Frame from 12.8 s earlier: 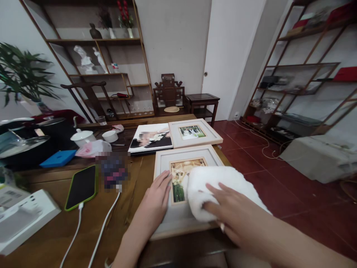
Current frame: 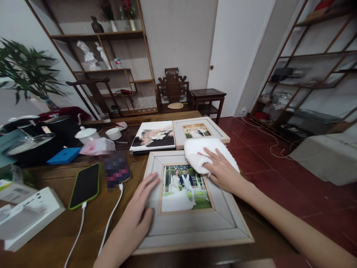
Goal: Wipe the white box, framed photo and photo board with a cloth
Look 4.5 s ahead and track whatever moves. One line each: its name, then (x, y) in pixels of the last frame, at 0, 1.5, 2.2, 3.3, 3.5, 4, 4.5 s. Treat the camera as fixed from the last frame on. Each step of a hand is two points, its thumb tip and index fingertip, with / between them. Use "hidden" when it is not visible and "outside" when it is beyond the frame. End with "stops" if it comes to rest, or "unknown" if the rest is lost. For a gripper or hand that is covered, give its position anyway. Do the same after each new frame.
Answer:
white cloth: (209, 155) (220, 182) (221, 205) (209, 160) (203, 150) (219, 204) (208, 161)
left hand: (149, 204)/(161, 181) (156, 194)/(160, 176) (155, 193)/(158, 177) (152, 195)/(161, 179) stops
right hand: (212, 171)/(200, 168) (214, 208)/(202, 201) (227, 240)/(206, 235) (216, 182)/(197, 174) (210, 165)/(193, 160) (234, 234)/(205, 227) (220, 182)/(198, 175)

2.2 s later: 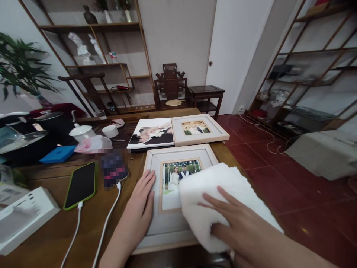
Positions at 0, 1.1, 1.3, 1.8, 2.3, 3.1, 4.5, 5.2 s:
white cloth: (222, 203) (209, 158) (203, 147) (219, 201) (209, 158) (207, 150) (233, 224) (227, 194)
right hand: (228, 237)/(207, 233) (217, 180)/(197, 172) (210, 162)/(193, 157) (236, 232)/(206, 225) (220, 179)/(198, 172) (214, 165)/(193, 159) outside/(217, 267) (225, 224)/(211, 221)

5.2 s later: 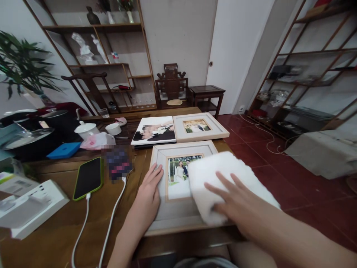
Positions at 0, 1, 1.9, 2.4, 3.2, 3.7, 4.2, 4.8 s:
white cloth: (228, 186) (225, 212) (233, 182) (230, 183) (178, 148) (220, 147) (231, 178) (228, 174)
right hand: (225, 212)/(212, 211) (208, 238)/(202, 235) (232, 202)/(221, 205) (231, 208)/(212, 203) (175, 160)/(168, 162) (224, 158)/(210, 161) (236, 201)/(214, 196) (230, 199)/(210, 192)

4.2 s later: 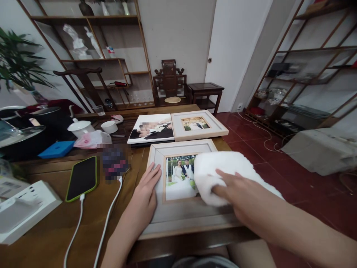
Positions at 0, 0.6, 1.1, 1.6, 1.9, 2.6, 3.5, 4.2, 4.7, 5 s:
white cloth: (230, 177) (227, 172) (214, 154) (223, 189) (213, 192) (203, 214) (201, 202) (186, 194) (206, 142) (158, 148)
left hand: (153, 187)/(164, 170) (153, 186)/(164, 169) (153, 187)/(163, 170) (153, 187)/(162, 170) (153, 187)/(163, 170) (153, 187)/(162, 170) (154, 185)/(163, 170) (156, 181)/(158, 162) (162, 186)/(168, 171) (163, 184)/(167, 172)
right hand: (235, 201)/(213, 195) (229, 198)/(209, 192) (214, 172)/(196, 162) (209, 214)/(200, 211) (194, 221)/(190, 218) (184, 248)/(179, 248) (194, 237)/(182, 228) (169, 227)/(167, 222) (217, 148)/(207, 152) (171, 157)/(153, 159)

